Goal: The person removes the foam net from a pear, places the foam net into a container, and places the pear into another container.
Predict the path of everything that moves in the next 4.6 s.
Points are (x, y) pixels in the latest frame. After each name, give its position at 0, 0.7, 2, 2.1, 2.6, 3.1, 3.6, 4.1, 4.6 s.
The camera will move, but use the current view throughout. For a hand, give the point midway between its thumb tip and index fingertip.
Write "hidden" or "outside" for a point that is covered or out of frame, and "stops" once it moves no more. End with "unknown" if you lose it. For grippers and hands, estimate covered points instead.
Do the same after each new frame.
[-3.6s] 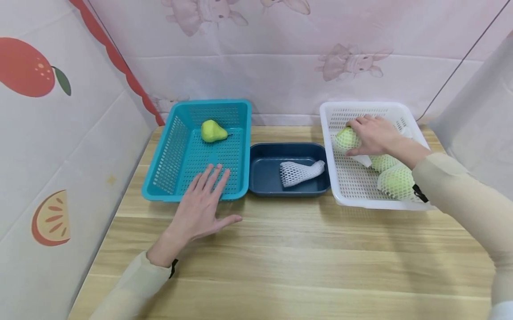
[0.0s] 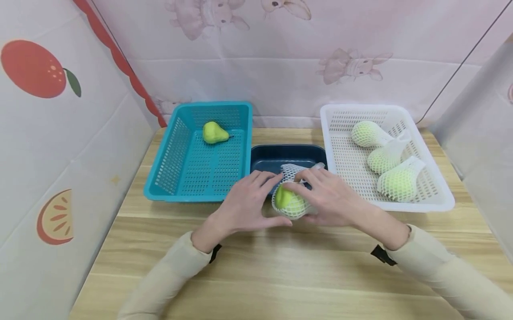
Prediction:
left hand: (283, 199) (284, 207) (276, 205) (276, 205) (278, 204) (277, 205) (271, 202) (274, 203) (277, 203)

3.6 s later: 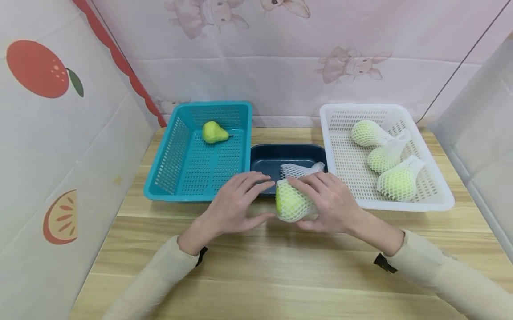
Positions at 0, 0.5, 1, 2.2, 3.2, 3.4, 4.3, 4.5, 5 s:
green pear: (293, 201) (291, 202) (288, 203) (282, 200) (264, 200) stops
white foam net: (297, 202) (296, 202) (293, 203) (295, 199) (309, 170) (302, 165) (289, 153) stops
left hand: (270, 201) (273, 203) (276, 202) (272, 202) (253, 203) stops
right hand: (287, 201) (285, 202) (281, 203) (290, 197) (303, 171) (296, 166) (286, 153) stops

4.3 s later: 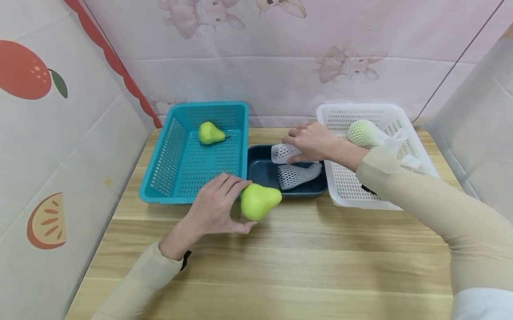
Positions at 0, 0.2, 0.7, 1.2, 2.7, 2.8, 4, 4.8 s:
green pear: (260, 202) (259, 201) (258, 200) (257, 199) (250, 196) (248, 195) (214, 151) (213, 148)
left hand: (249, 205) (248, 204) (247, 203) (247, 202) (239, 198) (236, 196) (204, 152) (207, 149)
right hand: (283, 154) (283, 155) (286, 153) (293, 151) (322, 184) (323, 186) (338, 191) (338, 191)

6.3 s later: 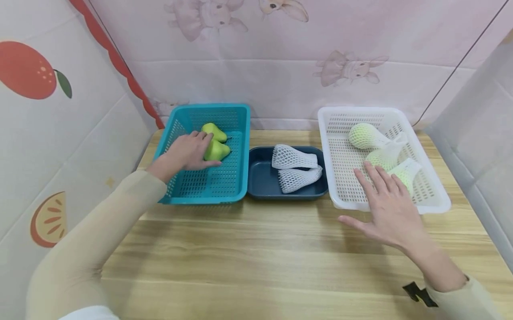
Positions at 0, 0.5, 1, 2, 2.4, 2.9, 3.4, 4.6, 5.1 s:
green pear: (402, 179) (402, 179) (402, 179) (402, 179) (402, 179) (402, 179) (402, 179) (394, 182) (394, 168)
left hand: (212, 149) (220, 158) (226, 175) (231, 193) stops
right hand: (344, 194) (350, 191) (350, 192) (382, 179) (391, 180) (393, 186) (393, 189) (388, 184) (388, 171)

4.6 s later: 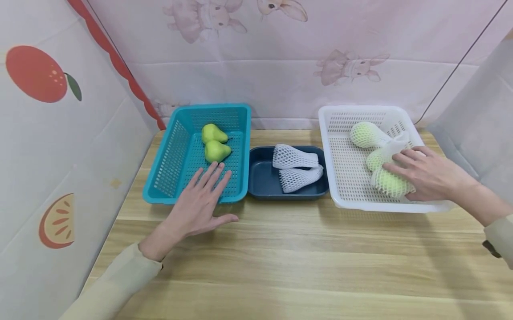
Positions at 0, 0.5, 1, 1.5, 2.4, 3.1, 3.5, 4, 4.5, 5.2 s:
green pear: (392, 180) (390, 167) (383, 161) (364, 167) (328, 186) (308, 197) (301, 199) (295, 201) (293, 201) (288, 205)
white foam net: (394, 180) (395, 167) (391, 158) (373, 172) (330, 190) (307, 199) (300, 200) (293, 202) (292, 202) (286, 205)
right hand: (390, 182) (390, 170) (381, 161) (360, 168) (325, 184) (306, 198) (300, 200) (293, 203) (292, 203) (288, 205)

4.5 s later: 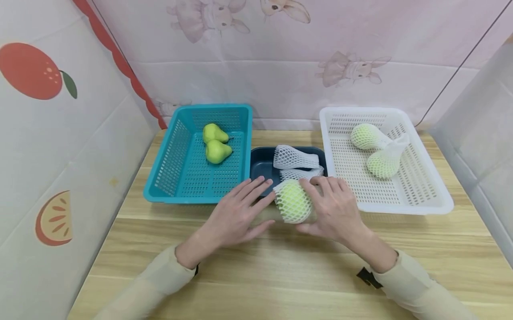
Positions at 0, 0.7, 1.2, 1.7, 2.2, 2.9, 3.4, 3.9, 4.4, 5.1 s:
green pear: (294, 202) (289, 205) (287, 208) (285, 210) (283, 213) (281, 212) (280, 211) (277, 210) (271, 208) (263, 209)
white foam net: (296, 202) (291, 205) (288, 208) (287, 209) (286, 211) (286, 211) (286, 210) (285, 208) (288, 205) (299, 195)
left hand: (271, 208) (272, 208) (273, 210) (273, 213) (271, 215) (269, 215) (268, 215) (266, 212) (262, 210) (253, 212)
right hand: (293, 203) (289, 205) (284, 207) (283, 208) (285, 208) (289, 203) (293, 203) (300, 200) (306, 198) (320, 187)

